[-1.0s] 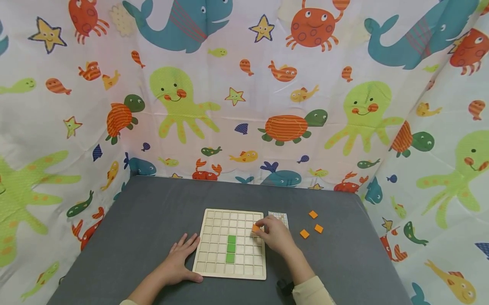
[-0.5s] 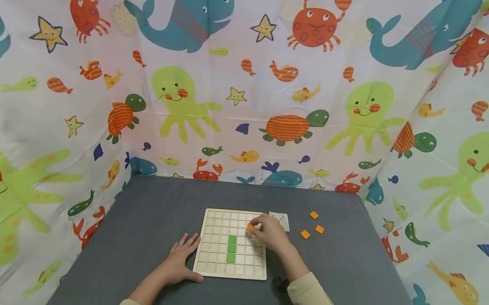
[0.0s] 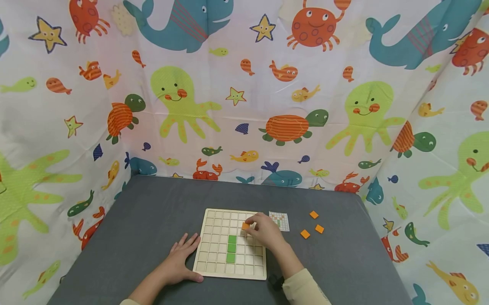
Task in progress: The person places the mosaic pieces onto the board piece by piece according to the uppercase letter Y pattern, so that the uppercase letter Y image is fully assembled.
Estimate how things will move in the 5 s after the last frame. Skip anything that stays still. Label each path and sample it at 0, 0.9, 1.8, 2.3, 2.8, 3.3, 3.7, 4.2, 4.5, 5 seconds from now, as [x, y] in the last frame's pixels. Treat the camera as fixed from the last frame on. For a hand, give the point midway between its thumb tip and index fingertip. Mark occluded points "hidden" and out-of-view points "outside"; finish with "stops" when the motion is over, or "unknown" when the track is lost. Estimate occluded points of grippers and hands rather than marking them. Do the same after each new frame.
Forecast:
orange square mosaic tile: [245, 226] [237, 226] [228, 223] [220, 221] stops
right hand: [246, 225] [239, 224] [229, 222] [222, 219] [220, 220] [220, 216] [226, 213] [236, 212] [243, 212] [255, 216]

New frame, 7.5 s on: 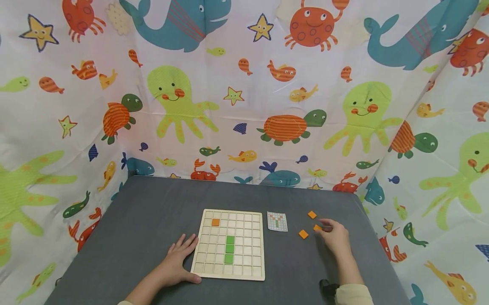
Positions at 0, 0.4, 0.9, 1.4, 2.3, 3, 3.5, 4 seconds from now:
orange square mosaic tile: [317, 228] [317, 228] [317, 230] [318, 227] [304, 221] [289, 216] [278, 217] [265, 218]
right hand: [319, 225] [318, 229] [319, 230] [319, 226] [304, 220] [290, 216] [279, 216] [266, 216]

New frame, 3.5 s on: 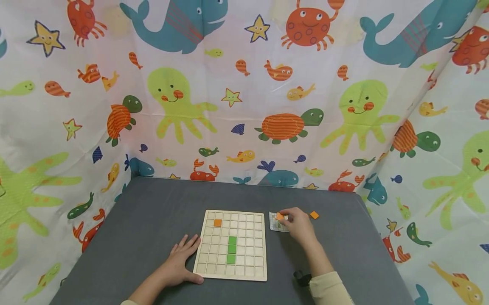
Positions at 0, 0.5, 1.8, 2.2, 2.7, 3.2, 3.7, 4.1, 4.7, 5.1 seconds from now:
orange square mosaic tile: [280, 217] [267, 218] [235, 224] [228, 225] [224, 229] stops
right hand: [281, 216] [267, 217] [236, 223] [230, 225] [226, 230] [225, 230] [235, 218] [248, 212] [269, 207] [283, 207]

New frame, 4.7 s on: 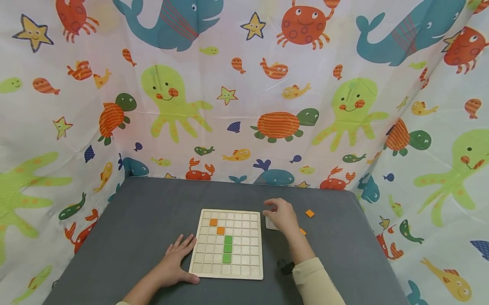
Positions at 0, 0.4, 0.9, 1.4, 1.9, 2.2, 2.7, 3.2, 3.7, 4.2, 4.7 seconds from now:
orange square mosaic tile: [309, 213] [309, 213] [309, 213] [309, 213] [309, 213] [310, 213] [309, 215] [303, 213] [287, 213] [272, 217] [257, 219]
right hand: [265, 206] [279, 206] [298, 207] [310, 209] [311, 213] [311, 214] [311, 215] [305, 213] [290, 214] [274, 217] [259, 219]

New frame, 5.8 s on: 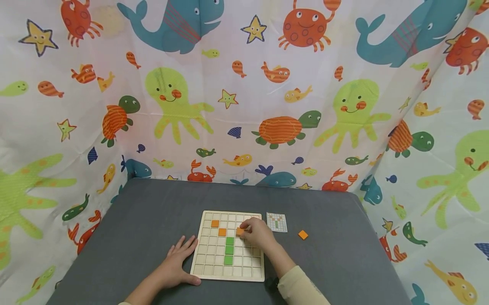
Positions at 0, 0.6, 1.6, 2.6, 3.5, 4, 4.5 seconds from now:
orange square mosaic tile: [303, 235] [303, 235] hidden [303, 235] [285, 223] [270, 223] hidden
right hand: [242, 230] [242, 231] [283, 219] [304, 235] [286, 223] [271, 223] unknown

